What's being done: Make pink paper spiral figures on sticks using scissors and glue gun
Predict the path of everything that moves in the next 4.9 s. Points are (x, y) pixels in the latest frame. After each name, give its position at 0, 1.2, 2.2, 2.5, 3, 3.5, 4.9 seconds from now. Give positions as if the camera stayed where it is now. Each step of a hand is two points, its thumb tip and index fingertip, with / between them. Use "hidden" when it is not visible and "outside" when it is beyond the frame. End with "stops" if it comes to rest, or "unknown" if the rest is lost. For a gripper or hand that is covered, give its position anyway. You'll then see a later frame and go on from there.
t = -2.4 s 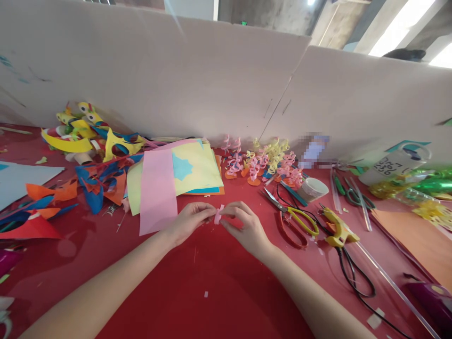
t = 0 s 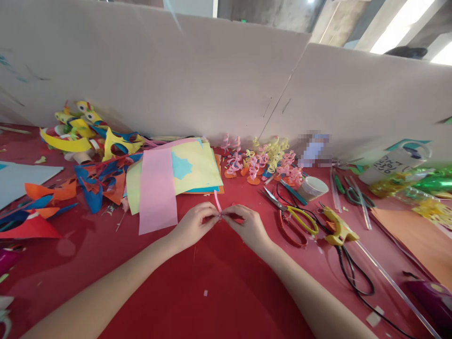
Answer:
narrow pink paper strip: (218, 204) (217, 223) (213, 202) (214, 200) (221, 199) (222, 202) (213, 228)

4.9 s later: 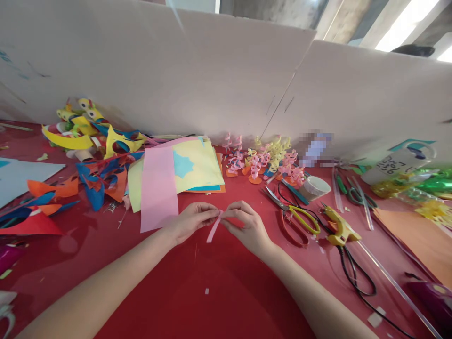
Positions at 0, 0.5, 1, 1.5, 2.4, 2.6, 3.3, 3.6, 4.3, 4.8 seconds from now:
narrow pink paper strip: (215, 227) (219, 202) (221, 205) (224, 206) (225, 202) (223, 205) (223, 203) (224, 203) (223, 221) (219, 226)
right hand: (224, 219)/(220, 218) (225, 214)/(228, 209) (224, 217)/(226, 218) (224, 216)/(226, 218) (228, 215)/(223, 215) (226, 215)/(222, 215) (227, 216)/(223, 214) (227, 216)/(224, 215) (224, 219)/(226, 220) (226, 215)/(225, 214)

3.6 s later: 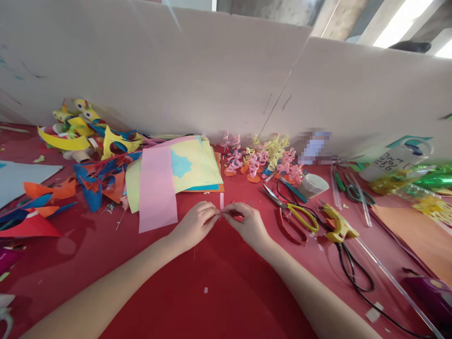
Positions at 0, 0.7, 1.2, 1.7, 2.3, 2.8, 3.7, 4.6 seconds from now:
narrow pink paper strip: (222, 202) (221, 220) (217, 225) (220, 214) (219, 210) (220, 212) (220, 210) (219, 216)

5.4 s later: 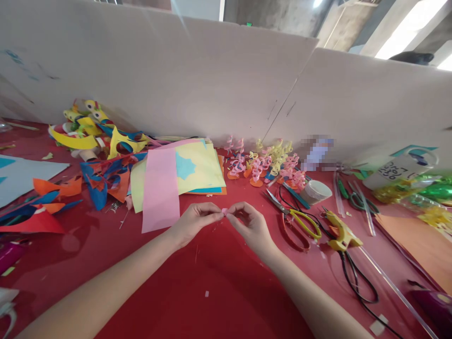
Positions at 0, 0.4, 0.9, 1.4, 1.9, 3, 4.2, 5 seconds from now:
left hand: (224, 215)/(224, 218) (223, 214)/(225, 219) (226, 216)/(229, 220) (225, 215)/(227, 221) (224, 215)/(226, 221) (224, 211)/(227, 218) (223, 214)/(224, 208) (225, 216)/(225, 211)

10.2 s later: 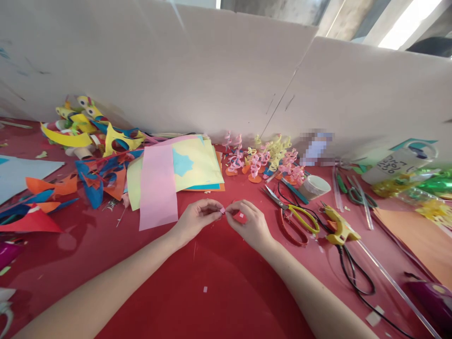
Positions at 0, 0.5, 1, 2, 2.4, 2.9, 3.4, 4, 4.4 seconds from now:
left hand: (224, 213)/(224, 210) (226, 218)/(227, 216) (226, 216)/(224, 210) (224, 216)/(227, 212) (224, 214)/(227, 210) (220, 216)/(223, 215) (221, 218)/(223, 219) (222, 213)/(220, 209) (215, 206)/(217, 208)
right hand: (231, 212)/(227, 214) (232, 216)/(229, 220) (232, 214)/(229, 218) (231, 213)/(228, 217) (231, 213)/(228, 216) (230, 216)/(229, 218) (229, 221)/(227, 222) (224, 216)/(224, 210) (247, 197)/(245, 196)

